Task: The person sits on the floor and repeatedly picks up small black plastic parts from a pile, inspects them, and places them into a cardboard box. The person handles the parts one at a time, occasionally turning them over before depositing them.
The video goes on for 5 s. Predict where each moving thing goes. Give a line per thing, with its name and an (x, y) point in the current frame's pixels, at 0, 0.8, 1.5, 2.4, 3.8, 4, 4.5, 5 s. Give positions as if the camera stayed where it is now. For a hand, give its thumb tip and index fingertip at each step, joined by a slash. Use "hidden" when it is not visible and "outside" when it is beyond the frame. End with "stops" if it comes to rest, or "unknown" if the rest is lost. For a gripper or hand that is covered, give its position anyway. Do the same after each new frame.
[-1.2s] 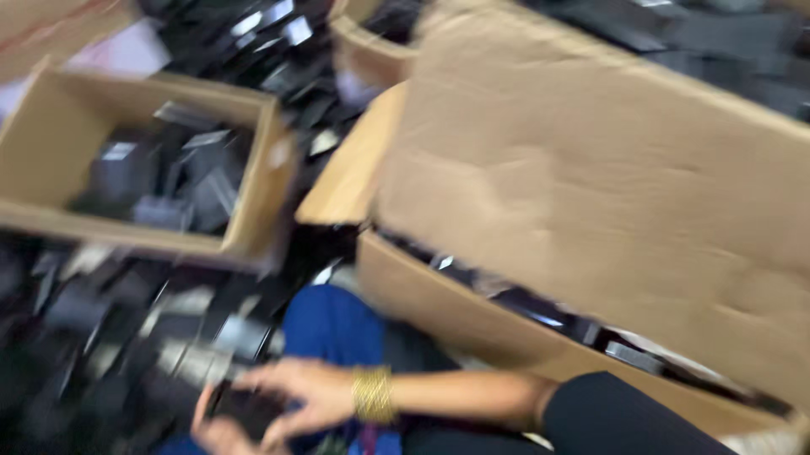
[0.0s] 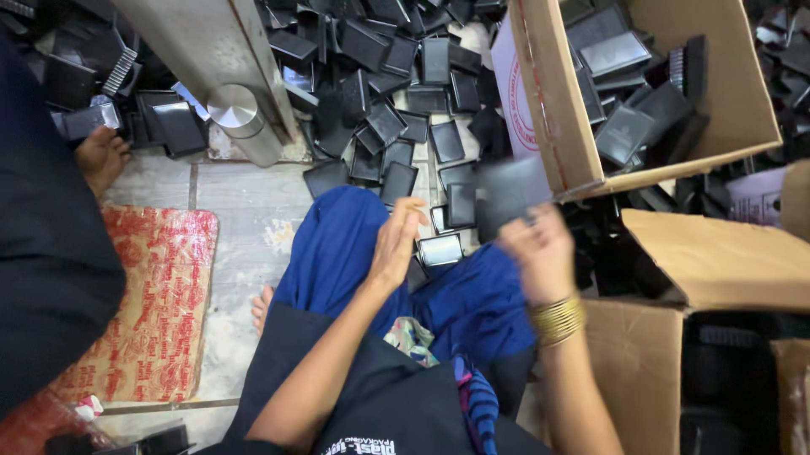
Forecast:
black plastic case: (513, 196) (627, 158) stops
black plastic case half: hidden (388, 109) (409, 225) (435, 240) (427, 275) (540, 184) (669, 112) (669, 112)
black plastic case half: hidden hidden (488, 202) (462, 245) (432, 278) (540, 184) (669, 112) (669, 112)
left hand: (418, 215)/(418, 212) (402, 146)/(399, 115) (397, 230)/(396, 211) (421, 241)/(433, 216) (405, 227)/(403, 248) (388, 214)/(398, 209) (407, 149)/(423, 124) (491, 252)/(510, 232)
right hand: (509, 239)/(516, 216) (465, 225)/(485, 205) (470, 214)/(496, 192) (446, 281)/(470, 230) (427, 295)/(434, 272) (533, 230)/(527, 207) (480, 249)/(480, 238) (509, 245)/(500, 226)

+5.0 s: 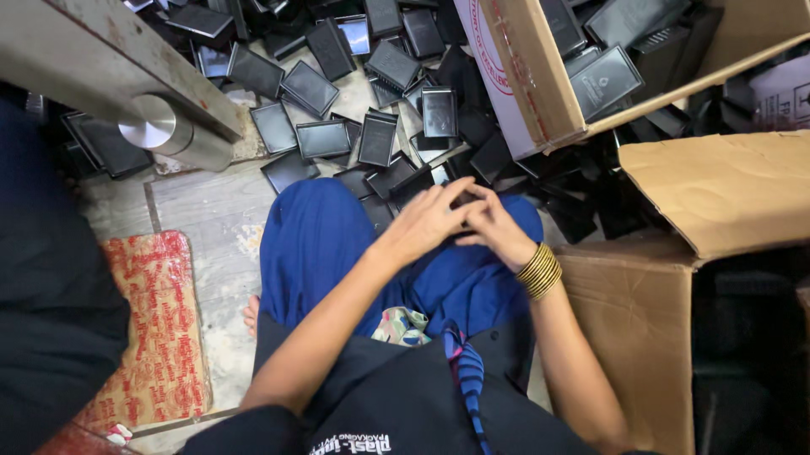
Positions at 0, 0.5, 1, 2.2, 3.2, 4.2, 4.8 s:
black plastic case half: (464, 205) (504, 239) (449, 226) (442, 242) hidden hidden hidden
black plastic case half: hidden hidden (420, 198) (433, 240) hidden hidden hidden
black plastic case half: hidden hidden hidden hidden hidden (363, 189) (394, 200)
left hand: (457, 221)/(474, 195) (385, 165)/(382, 146) (414, 218)/(427, 205) (414, 229)/(433, 202) (321, 193)/(346, 177) (337, 171)/(358, 151) (372, 180)/(394, 159)
right hand: (479, 207)/(470, 185) (494, 266)/(519, 234) (450, 259)/(472, 210) (426, 280)/(458, 215) (471, 158)/(467, 141) (462, 199)/(461, 182) (445, 233)/(470, 201)

